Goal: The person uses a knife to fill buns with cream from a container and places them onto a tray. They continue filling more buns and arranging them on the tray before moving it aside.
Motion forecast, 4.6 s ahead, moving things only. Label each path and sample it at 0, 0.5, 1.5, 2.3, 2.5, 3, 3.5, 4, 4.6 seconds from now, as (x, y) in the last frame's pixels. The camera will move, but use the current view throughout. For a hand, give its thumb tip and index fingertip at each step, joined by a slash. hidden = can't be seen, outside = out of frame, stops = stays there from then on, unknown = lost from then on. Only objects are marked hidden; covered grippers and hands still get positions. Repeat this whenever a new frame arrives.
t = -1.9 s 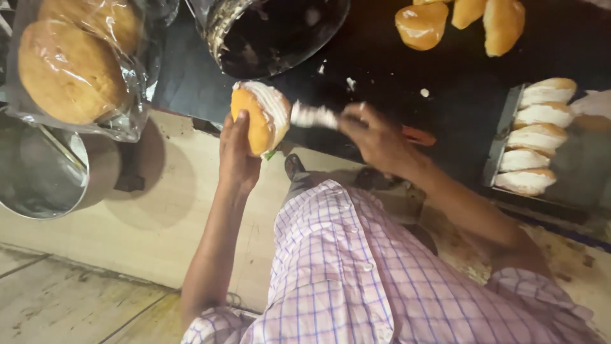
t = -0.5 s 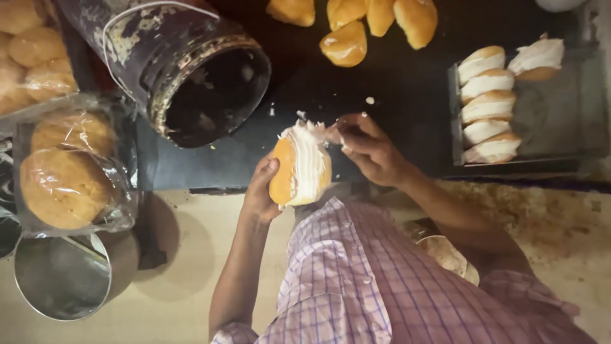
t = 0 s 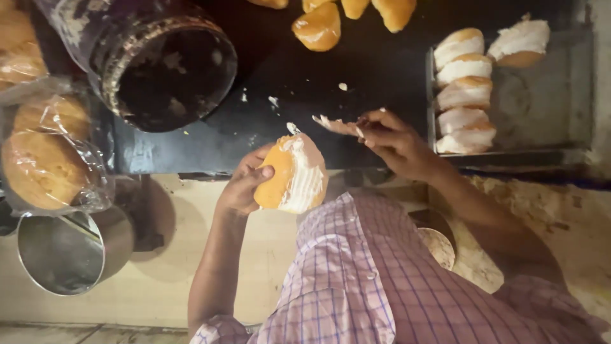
orange-handled knife: (365, 132) (389, 146) (401, 164) (380, 131) (361, 126) (384, 171) (585, 249) (587, 299) (606, 262)
split bun with cream: (291, 174) (323, 167) (322, 116) (319, 145) (308, 146) (320, 139) (466, 154) (558, 103) (542, 102)
left hand: (270, 172)/(290, 151) (316, 160)/(329, 148) (313, 127)/(317, 111) (314, 154)/(320, 132) (305, 156)/(308, 133) (318, 146)/(317, 119) (489, 168)/(498, 138) (595, 122)/(567, 104) (549, 115)/(556, 71)
right hand: (368, 146)/(353, 136) (393, 159)/(374, 145) (397, 176)/(379, 159) (380, 142)/(367, 122) (363, 141)/(347, 119) (377, 175)/(361, 161) (583, 254)/(595, 234) (593, 299)/(590, 293) outside/(602, 258)

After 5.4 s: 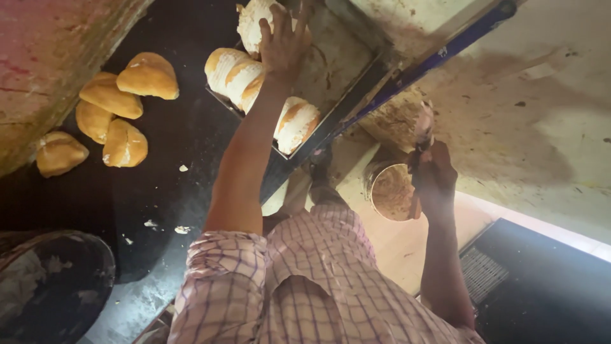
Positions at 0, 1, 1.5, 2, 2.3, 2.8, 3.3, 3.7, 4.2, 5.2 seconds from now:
orange-handled knife: (420, 158) (303, 184) (131, 291) (116, 292) (109, 292) (102, 338) (132, 321) (131, 312) (139, 322) (140, 333)
split bun with cream: (294, 33) (220, 96) stops
split bun with cream: (125, 143) (153, 167) (162, 283) outside outside (151, 339) (162, 327) (174, 339) (164, 331) outside
left hand: (297, 32)/(298, 4) (140, 184)/(126, 182) (136, 322)/(138, 303) outside outside outside outside outside outside outside
right hand: (424, 152)/(418, 149) (302, 180)/(290, 167) (142, 294)/(120, 293) (45, 305)/(33, 300) (70, 311)/(70, 305) (111, 343)/(104, 341) (153, 317)/(119, 339) (141, 315)/(132, 321) (153, 321)/(132, 337) (153, 337)/outside

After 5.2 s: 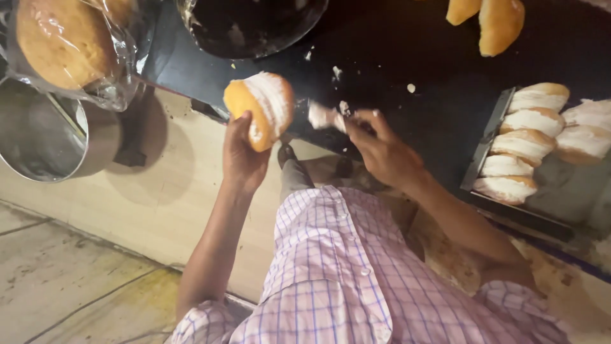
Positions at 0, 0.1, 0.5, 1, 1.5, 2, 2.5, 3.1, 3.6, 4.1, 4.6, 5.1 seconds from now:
orange-handled knife: (358, 127) (338, 113) (307, 86) (280, 63) (379, 111) (424, 135) (399, 129) (410, 134) (410, 144) (413, 153) (509, 265) (557, 322)
split bun with cream: (260, 108) (236, 122) (175, 153) (171, 136) (320, 124) (336, 143) (332, 127) (342, 90) (339, 74) (335, 102) (437, 168) (564, 205)
left hand: (243, 117)/(250, 98) (221, 129)/(226, 106) (156, 163)/(146, 144) (142, 137)/(147, 117) (299, 101)/(330, 87) (336, 138)/(355, 111) (344, 113)/(353, 99) (343, 88)/(347, 72) (332, 77)/(336, 53) (340, 110)/(345, 73) (465, 187)/(479, 159) (592, 226)/(591, 201)
right hand: (350, 140)/(340, 125) (336, 126)/(327, 108) (244, 9)/(241, 3) (266, 46)/(259, 40) (367, 118)/(364, 99) (412, 140)/(410, 129) (396, 139)/(388, 126) (397, 138)/(389, 120) (401, 149)/(398, 133) (424, 148)/(417, 130) (533, 263)/(528, 239) (570, 336)/(568, 319)

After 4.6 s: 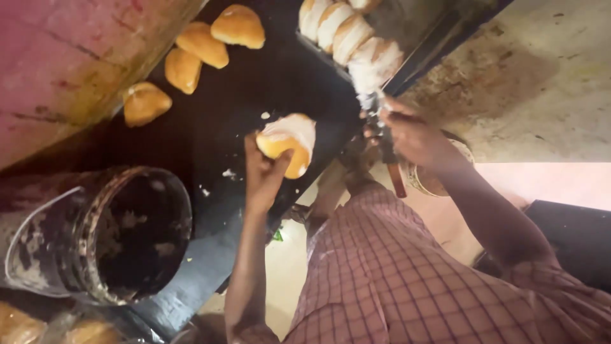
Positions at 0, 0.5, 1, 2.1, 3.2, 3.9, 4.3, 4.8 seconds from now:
orange-handled knife: (382, 132) (491, 74) (511, 48) (516, 41) (450, 51) (394, 72) (257, 196) (158, 215)
split bun with cream: (287, 143) outside outside outside outside stops
split bun with cream: (238, 27) (238, 27) (238, 27) (238, 27) (222, 18) (226, 73) (222, 287) outside
left hand: (289, 151)/(268, 128) outside (400, 1)/outside (408, 3)/outside (240, 31)/(233, 35) (221, 82)/(209, 73) (214, 295)/(212, 278) outside/(214, 340)
right hand: (383, 113)/(366, 101) (511, 67)/(493, 61) (524, 37)/(510, 33) (529, 33)/(516, 26) (464, 33)/(449, 18) (394, 54)/(376, 42) (247, 197)/(245, 199) (113, 255)/(105, 250)

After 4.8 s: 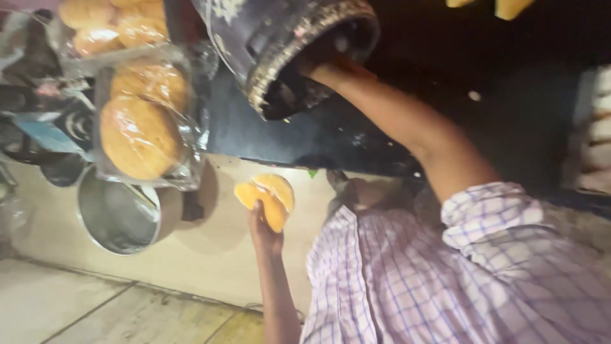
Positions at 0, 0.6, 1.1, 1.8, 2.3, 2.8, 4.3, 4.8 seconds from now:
orange-handled knife: (344, 65) (353, 97) (356, 90) (348, 109) (411, 148) (456, 158) (482, 133) (480, 127)
split bun with cream: (266, 199) (268, 187) (305, 161) (282, 176) (358, 167) (425, 182) (418, 158) (399, 136)
left hand: (257, 204)/(258, 189) (258, 192)/(257, 175) (291, 163)/(289, 144) (269, 180)/(268, 158) (328, 155)/(349, 138) (391, 170)/(406, 150) (391, 141)/(400, 128) (372, 118)/(380, 114)
right hand: (284, 42)/(280, 30) (339, 93)/(336, 97) (344, 94)/(336, 79) (341, 111)/(331, 101) (405, 158)/(393, 145) (458, 169)/(438, 153) (478, 147)/(457, 128) (475, 136)/(446, 128)

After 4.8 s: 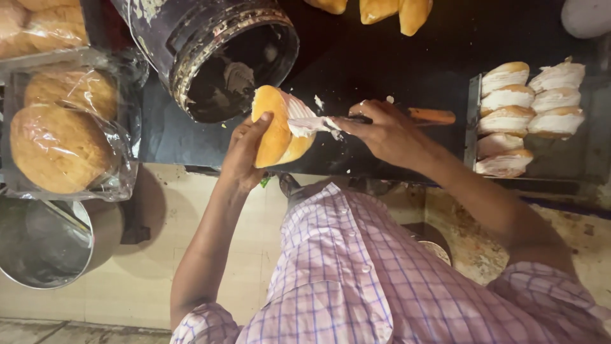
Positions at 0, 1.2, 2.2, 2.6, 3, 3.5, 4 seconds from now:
orange-handled knife: (363, 120) hidden (355, 139) (393, 129) (378, 136) (398, 135) (400, 143)
split bun with cream: (283, 127) (164, 210) (306, 151) (310, 157) (311, 136) (303, 131) (309, 146)
left hand: (267, 116)/(279, 113) (153, 223)/(156, 205) (284, 149)/(304, 112) (292, 159)/(303, 118) (296, 139)/(300, 106) (287, 132)/(298, 98) (294, 146)/(305, 108)
right hand: (362, 130)/(335, 122) (207, 50)/(207, 43) (359, 150)/(339, 133) (390, 139)/(380, 133) (370, 146)/(359, 132) (391, 140)/(376, 135) (393, 142)/(375, 135)

